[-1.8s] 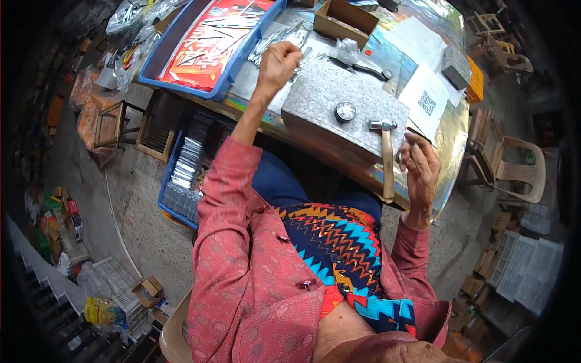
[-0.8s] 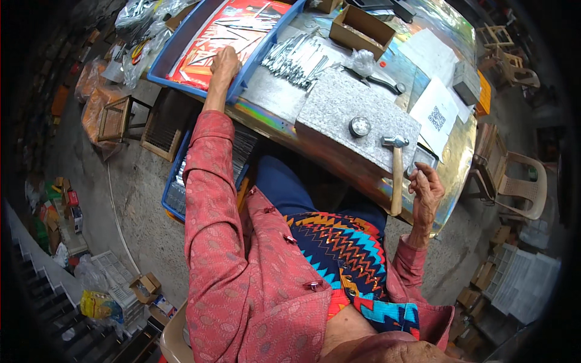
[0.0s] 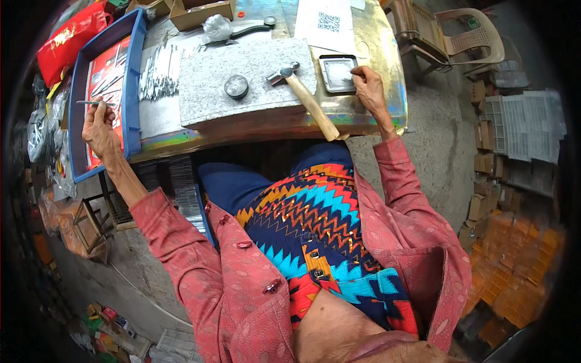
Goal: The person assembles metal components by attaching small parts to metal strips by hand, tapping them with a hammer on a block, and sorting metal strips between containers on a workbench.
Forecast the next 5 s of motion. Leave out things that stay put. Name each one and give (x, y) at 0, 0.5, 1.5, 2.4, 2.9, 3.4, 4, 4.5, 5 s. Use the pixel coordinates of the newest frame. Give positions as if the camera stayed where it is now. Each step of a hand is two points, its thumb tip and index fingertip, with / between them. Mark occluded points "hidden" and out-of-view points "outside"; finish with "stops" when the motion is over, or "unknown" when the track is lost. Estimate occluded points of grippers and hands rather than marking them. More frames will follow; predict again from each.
thin metal strip: (93, 103) (168, 92) (279, 88) (290, 102) (288, 110) (249, 107) (206, 91) (208, 75) (213, 70)
left hand: (102, 105)/(102, 101) (172, 96)/(176, 89) (285, 97)/(290, 95) (287, 119)/(284, 116) (280, 123)/(277, 121) (264, 108)/(257, 101) (222, 86)/(222, 85) (220, 74)/(223, 73) (223, 73)/(226, 73)
right hand: (355, 75)/(352, 73) (348, 70)/(349, 67) (327, 68)/(322, 66) (299, 80)/(294, 85) (300, 89)/(300, 93) (289, 94)/(287, 101) (255, 107)/(244, 98) (294, 123)/(283, 116) (295, 113)/(285, 106)

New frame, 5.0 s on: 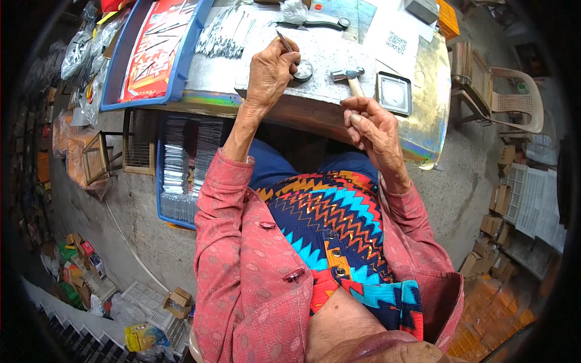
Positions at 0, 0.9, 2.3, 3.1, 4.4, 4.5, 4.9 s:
wooden-handled hammer: (358, 93) hidden (359, 62) (361, 91) (361, 102) stops
thin metal strip: (288, 46) (304, 57) (311, 69) (305, 56) (365, 79) (340, 62) (250, 35)
left hand: (296, 52)/(299, 53) (305, 59)/(301, 59) (305, 58)/(303, 59) (301, 53)/(301, 54) (352, 102)/(347, 108) (326, 76)/(325, 82) (228, 27)/(225, 29)
right hand: (355, 113)/(346, 104) (313, 44)/(306, 50) (369, 95)/(372, 81) (370, 104)/(363, 111) (387, 61)/(356, 62) (387, 63)/(360, 59) (387, 98)/(378, 91)

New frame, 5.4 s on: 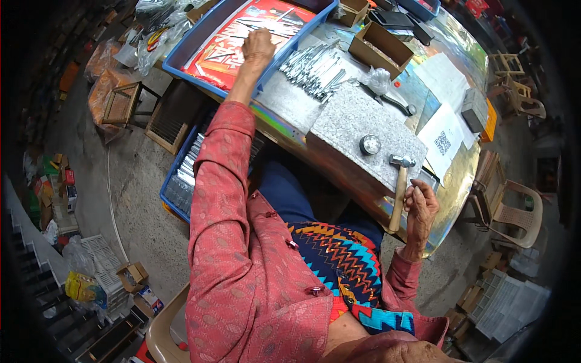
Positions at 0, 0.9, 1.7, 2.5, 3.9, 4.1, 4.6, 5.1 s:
thin metal strip: hidden (242, 41) (337, 126) (375, 153) (366, 156) (364, 155) (362, 149) (365, 123)
left hand: (269, 40)/(267, 38) (255, 46)/(252, 48) (346, 139)/(346, 132) (385, 161)/(385, 159) (383, 165)/(382, 163) (382, 164)/(380, 160) (378, 158)/(377, 156) (373, 130)/(373, 130)
right hand: (419, 189)/(414, 182) (431, 191)/(430, 184) (421, 190)/(423, 190) (422, 184)/(419, 181) (390, 172)/(390, 175) (391, 171)/(388, 173) (387, 167)/(385, 169) (375, 162)/(373, 147)

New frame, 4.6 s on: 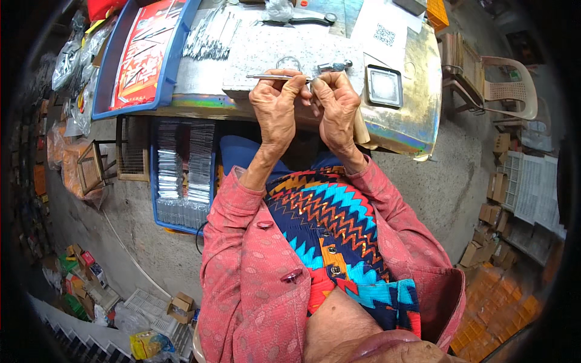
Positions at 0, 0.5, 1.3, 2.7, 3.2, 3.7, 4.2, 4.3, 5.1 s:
wooden-handled hammer: (340, 72) (340, 72) (340, 72) hidden (351, 93) (378, 46) (346, 75) (346, 82) (342, 97)
thin metal strip: (280, 77) (271, 51) (269, 43) (293, 63) (294, 66) (294, 68) (296, 63) (288, 55) (331, 63)
left hand: (300, 76)/(299, 75) (284, 52)/(284, 53) (281, 47)/(283, 49) (287, 55)/(286, 57) (290, 56)/(288, 57) (286, 59)/(284, 60) (288, 55)/(287, 57) (288, 53)/(287, 53) (326, 75)/(321, 81)
right hand: (319, 81)/(319, 85) (303, 83)/(296, 70) (329, 108)/(321, 97) (298, 78)/(298, 67) (357, 104)/(358, 107) (363, 79)/(373, 46) (352, 93)/(350, 89) (353, 97)/(348, 103) (351, 58)/(331, 53)

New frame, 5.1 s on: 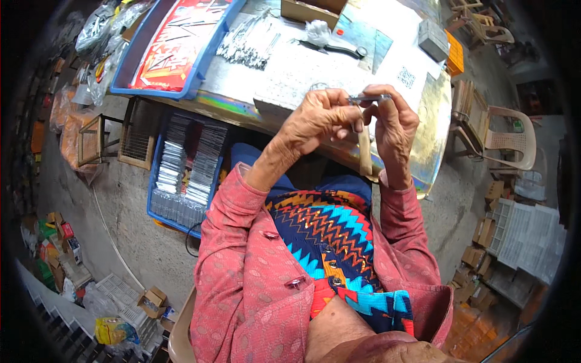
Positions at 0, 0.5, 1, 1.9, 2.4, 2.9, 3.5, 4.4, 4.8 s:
left hand: (358, 109)/(352, 113) (313, 64)/(314, 70) (237, 32)/(236, 33) (159, 197)/(101, 181) (46, 275)/(46, 284) (20, 205)/(23, 187) outside/(101, 315) (303, 118)/(288, 86) (333, 130)/(357, 113)
right hand: (384, 98)/(367, 90) (401, 93)/(378, 87) (380, 131)/(371, 126) (392, 140)/(384, 134) (412, 137)/(407, 131) (408, 120)/(406, 115) (412, 132)/(416, 127) (413, 138)/(414, 138) (412, 138)/(414, 137)

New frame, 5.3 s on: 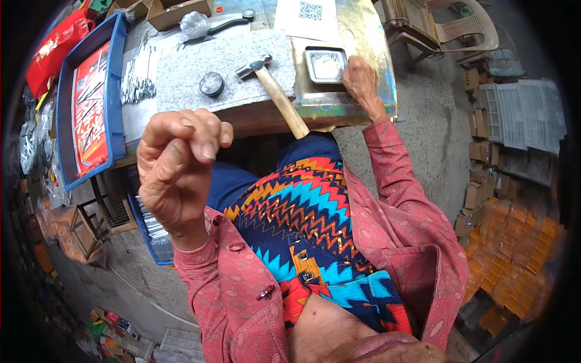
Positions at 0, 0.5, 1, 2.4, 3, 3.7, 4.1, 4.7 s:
left hand: (172, 151)/(181, 127) (198, 149)/(206, 130) (190, 148)/(196, 130) (103, 80)/(101, 67) (109, 101)/(106, 98) (114, 107)/(114, 96) (119, 92)/(117, 80) (84, 103)/(82, 90)
right hand: (350, 69)/(352, 68) (351, 69)/(353, 66) (338, 71)/(340, 69) (349, 72)/(351, 71) stops

